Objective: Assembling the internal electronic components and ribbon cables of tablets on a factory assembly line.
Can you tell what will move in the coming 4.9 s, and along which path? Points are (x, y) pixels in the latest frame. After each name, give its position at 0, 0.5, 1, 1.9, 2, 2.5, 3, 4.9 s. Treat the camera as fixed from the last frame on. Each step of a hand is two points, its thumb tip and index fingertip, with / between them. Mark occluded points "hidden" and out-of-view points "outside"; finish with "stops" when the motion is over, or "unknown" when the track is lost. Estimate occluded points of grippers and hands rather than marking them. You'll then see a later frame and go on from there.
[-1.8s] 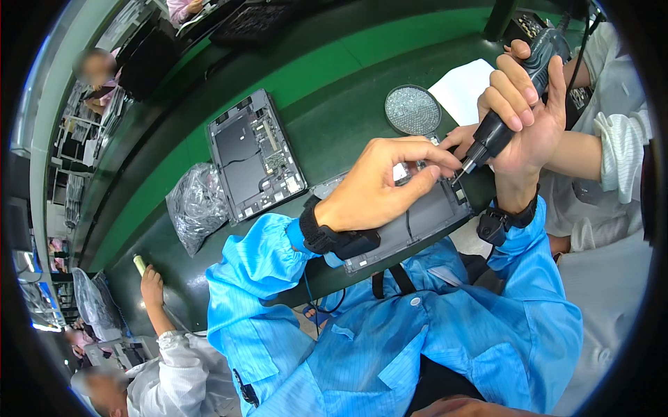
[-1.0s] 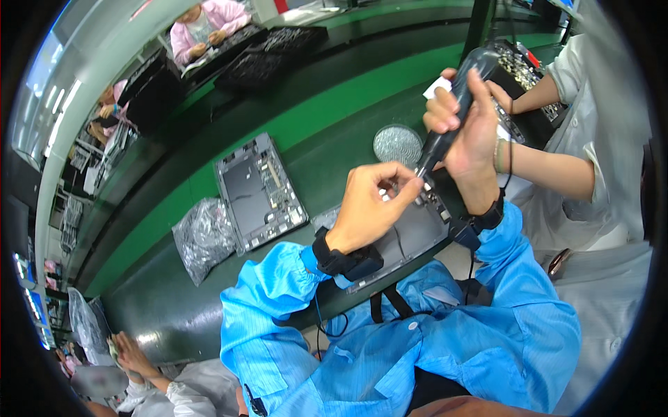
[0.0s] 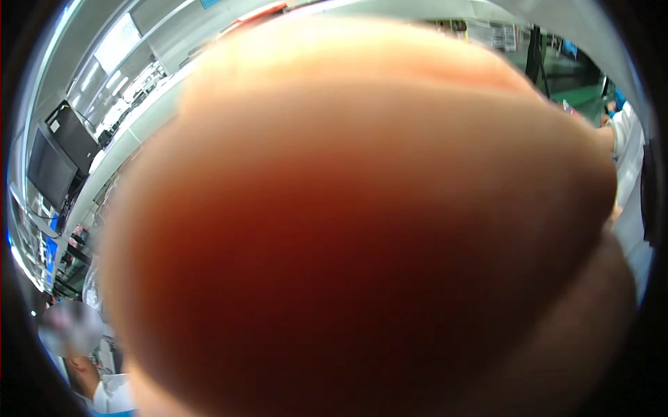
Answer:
left hand: (341, 302)/(373, 337) (276, 293)/(308, 318) (266, 289)/(297, 306) (247, 284)/(262, 283) (247, 282)/(259, 279) (282, 250)/(281, 244) (284, 252)/(275, 248) (429, 263)/(434, 258)
right hand: (495, 150)/(485, 151) (490, 164)/(484, 164) (490, 153)/(496, 143) (591, 357)/(621, 290) (591, 353)/(619, 289) (611, 298)/(625, 243) (608, 284)/(609, 243) (504, 241)/(501, 238)

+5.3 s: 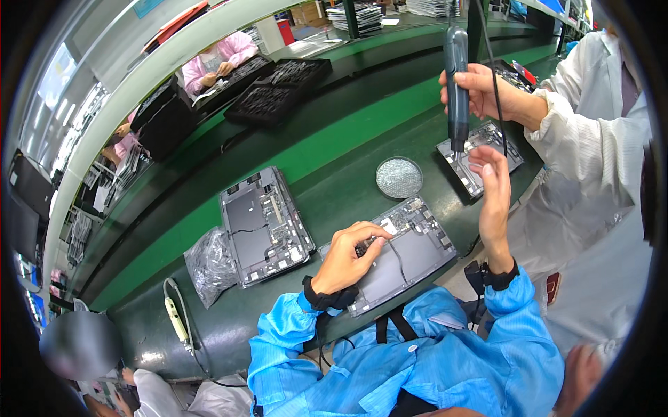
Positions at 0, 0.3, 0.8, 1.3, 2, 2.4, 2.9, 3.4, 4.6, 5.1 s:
dark blue corded electric screwdriver: (457, 89) (457, 89) (457, 89) (457, 89) (457, 89) (457, 89) (457, 89) (445, 128) (404, 104) (404, 104)
left hand: (384, 245)/(390, 239) (382, 245)/(388, 240) (382, 245)/(389, 240) (383, 245)/(389, 240) (205, 401)/(394, 374) (150, 395)/(359, 368) (172, 357)/(361, 323) (161, 317)/(351, 303) (190, 377)/(179, 359) (246, 346)/(277, 325)
right hand: (490, 167)/(479, 151) (489, 173)/(467, 171) (439, 214)/(438, 215) (441, 223)/(443, 225) (448, 212)/(447, 217) (448, 218)/(447, 223) (434, 191)/(435, 168) (436, 151)/(434, 135) (588, 341)/(588, 338) (622, 291)/(623, 283)

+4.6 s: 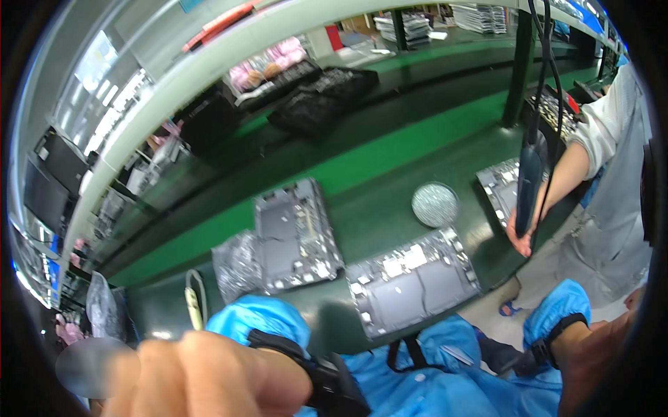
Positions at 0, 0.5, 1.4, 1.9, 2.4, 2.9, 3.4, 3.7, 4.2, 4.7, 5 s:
dark blue corded electric screwdriver: (530, 182) (530, 182) (530, 182) (530, 182) (530, 182) (503, 139) (490, 147) (487, 146) (490, 152) (488, 155) (482, 155)
left hand: outside (315, 402)/(361, 390) outside outside (435, 309)/(455, 299) (424, 251)/(427, 241) (422, 256)/(427, 238) stops

